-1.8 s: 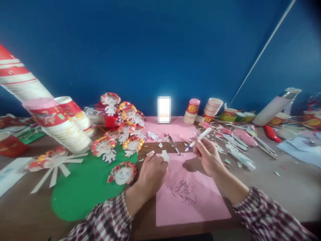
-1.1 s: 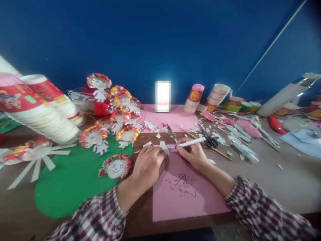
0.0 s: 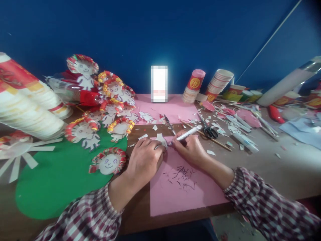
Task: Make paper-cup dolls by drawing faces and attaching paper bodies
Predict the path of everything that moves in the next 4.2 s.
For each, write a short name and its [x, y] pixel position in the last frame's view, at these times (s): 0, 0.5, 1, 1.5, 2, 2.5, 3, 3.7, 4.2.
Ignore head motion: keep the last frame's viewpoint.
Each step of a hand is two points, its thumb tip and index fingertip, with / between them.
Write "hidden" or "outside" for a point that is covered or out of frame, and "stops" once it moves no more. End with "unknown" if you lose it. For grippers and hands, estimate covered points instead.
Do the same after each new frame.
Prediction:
white marker with purple tip: [186, 135] [186, 134] [186, 134] [186, 135] [185, 135] [186, 135] [195, 130] [185, 137] [184, 137]
right hand: [174, 141]/[174, 143] [174, 141]/[175, 145] [174, 141]/[175, 145] [174, 141]/[175, 145] [173, 142]/[174, 145] [174, 141]/[174, 144] [179, 134]/[179, 133] [173, 138]/[172, 139] [172, 139]/[172, 140]

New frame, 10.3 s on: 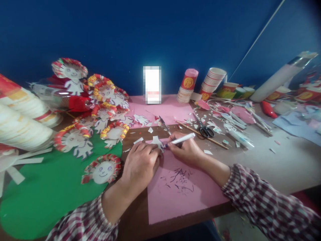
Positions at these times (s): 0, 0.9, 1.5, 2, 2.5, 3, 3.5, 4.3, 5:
white marker with purple tip: [180, 139] [180, 139] [181, 140] [181, 140] [181, 140] [182, 139] [189, 142] [183, 151] [182, 152]
right hand: [169, 144]/[171, 147] [169, 144]/[170, 146] [168, 145]/[171, 147] [169, 146]/[171, 148] [170, 146]/[171, 148] [170, 145]/[173, 147] [176, 143]/[174, 143] [172, 153]/[172, 154] [171, 153]/[171, 154]

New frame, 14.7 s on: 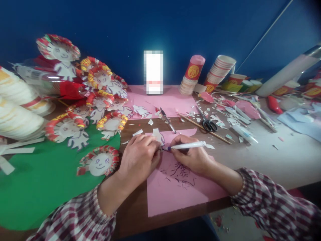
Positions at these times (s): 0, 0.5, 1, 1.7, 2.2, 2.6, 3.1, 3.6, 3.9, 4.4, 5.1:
white marker with purple tip: [186, 146] [186, 144] [185, 144] [186, 146] [186, 145] [194, 141] [200, 130] [184, 140] stops
right hand: [174, 150]/[172, 149] [173, 146]/[172, 148] [172, 147]/[171, 148] [173, 149]/[172, 149] [174, 150]/[173, 150] [176, 142]/[175, 139] [183, 135]/[186, 133] [168, 145]/[172, 146] stops

